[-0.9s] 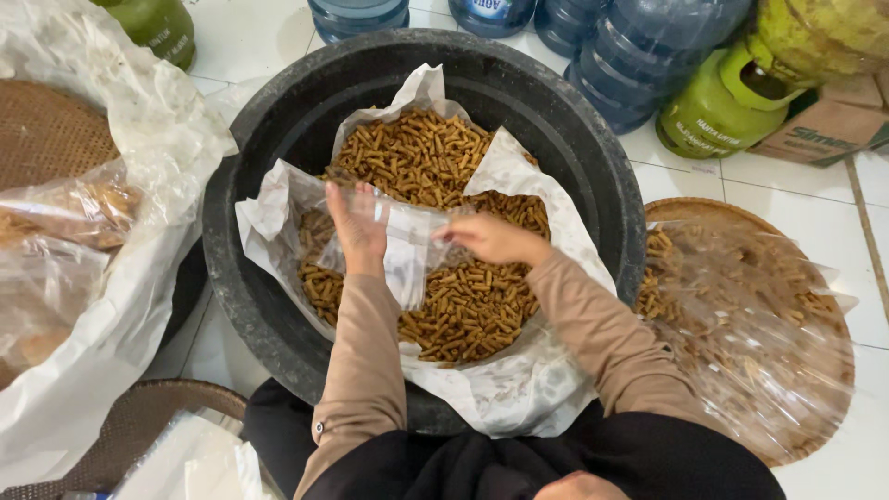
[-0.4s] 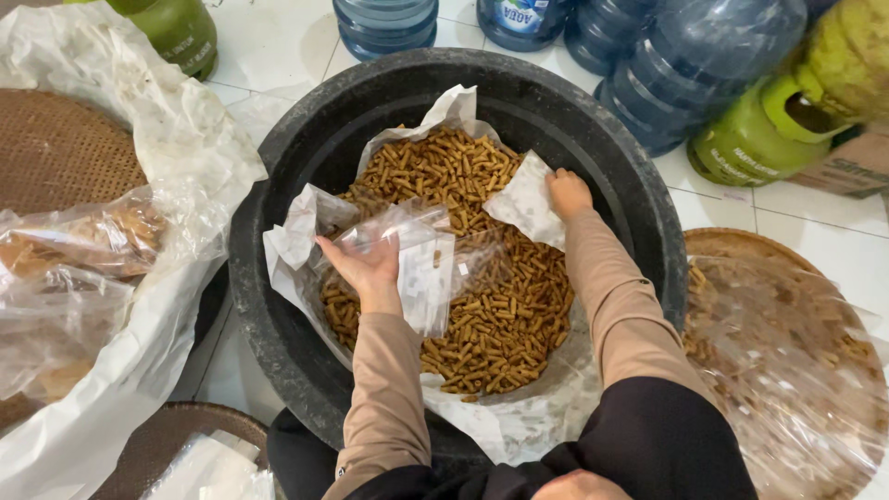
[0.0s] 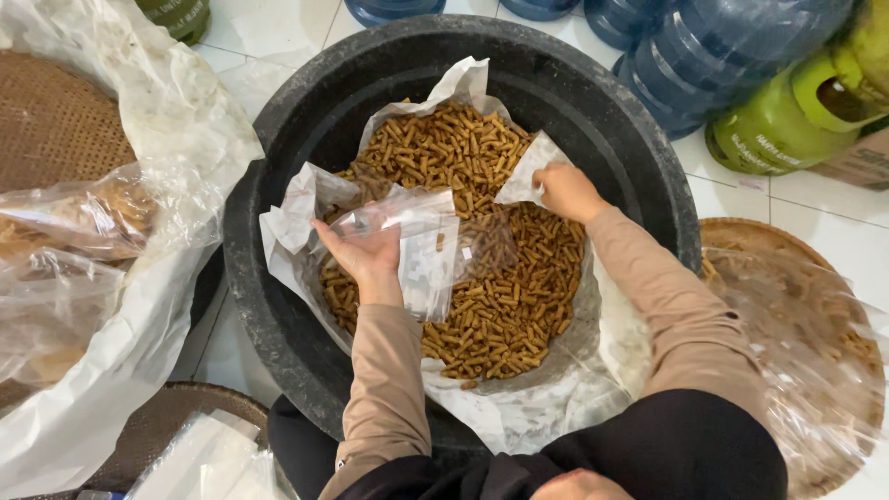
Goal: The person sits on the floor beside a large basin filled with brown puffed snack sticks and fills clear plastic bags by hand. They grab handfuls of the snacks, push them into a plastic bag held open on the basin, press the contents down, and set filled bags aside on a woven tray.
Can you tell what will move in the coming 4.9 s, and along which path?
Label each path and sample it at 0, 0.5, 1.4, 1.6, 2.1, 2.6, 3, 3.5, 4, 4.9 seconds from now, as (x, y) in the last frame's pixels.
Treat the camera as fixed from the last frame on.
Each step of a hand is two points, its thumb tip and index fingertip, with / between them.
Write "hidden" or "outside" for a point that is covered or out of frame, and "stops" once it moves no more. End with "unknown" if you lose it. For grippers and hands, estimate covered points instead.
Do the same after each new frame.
clear plastic bag: (393, 218) (397, 218) (410, 222) (413, 220) (408, 205) (417, 213) (417, 209) (399, 204) (404, 206) (418, 204)
white paper liner sheet: (545, 174) (564, 182) stops
handful of brown snack sticks: hidden hidden hidden hidden (469, 145) (493, 128) (450, 171) (395, 219) (400, 223) (407, 222)
left hand: (314, 222)/(347, 204) (317, 223)/(351, 209) (332, 221)/(365, 206) (331, 221)/(365, 204) (337, 233)/(378, 227) (347, 241)/(384, 219) (349, 242)/(390, 224) (328, 248)/(371, 211) (328, 244)/(369, 206) (342, 238)/(381, 207)
right hand: (546, 199)/(537, 194) (514, 163)/(527, 157) (453, 128)/(500, 110) (441, 139)/(484, 110) (447, 160)/(465, 126) (497, 110)/(489, 98) (474, 137)/(465, 121) (480, 94)/(462, 97) (453, 172)/(468, 140) (483, 166)/(488, 154)

